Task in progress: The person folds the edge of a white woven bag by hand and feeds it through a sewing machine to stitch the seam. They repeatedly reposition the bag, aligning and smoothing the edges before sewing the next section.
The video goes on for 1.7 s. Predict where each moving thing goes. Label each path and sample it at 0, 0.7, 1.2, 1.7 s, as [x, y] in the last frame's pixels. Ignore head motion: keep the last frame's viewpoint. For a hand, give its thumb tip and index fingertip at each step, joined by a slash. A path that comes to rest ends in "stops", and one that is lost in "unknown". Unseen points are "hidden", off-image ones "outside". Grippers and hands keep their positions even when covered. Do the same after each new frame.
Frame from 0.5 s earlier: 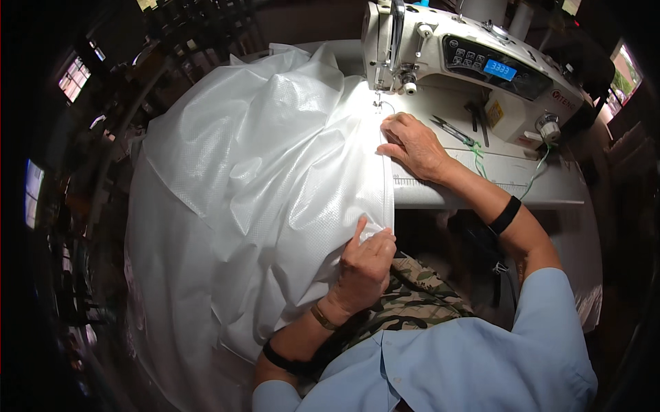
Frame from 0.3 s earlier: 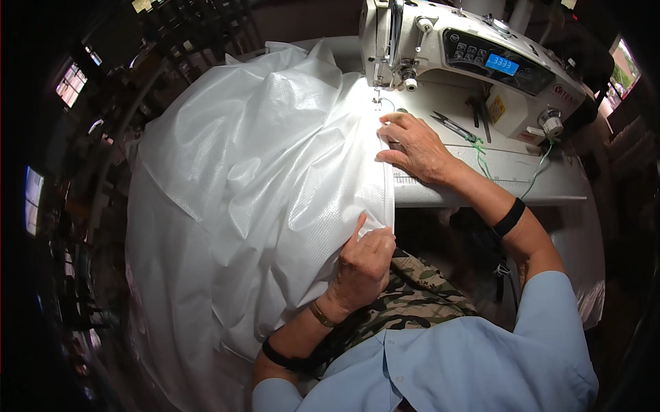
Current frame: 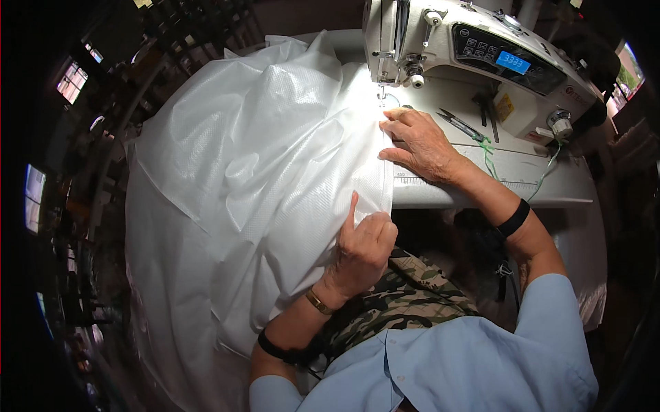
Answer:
white woven bag: [255, 192] [251, 184] [253, 180] [254, 170]
left hand: [385, 234]/[386, 237] [365, 194]/[375, 186] [369, 193]/[381, 174] [378, 166]/[385, 157]
right hand: [381, 158]/[386, 127] [383, 157]/[381, 128] [385, 146]/[384, 126] [386, 138]/[383, 121]

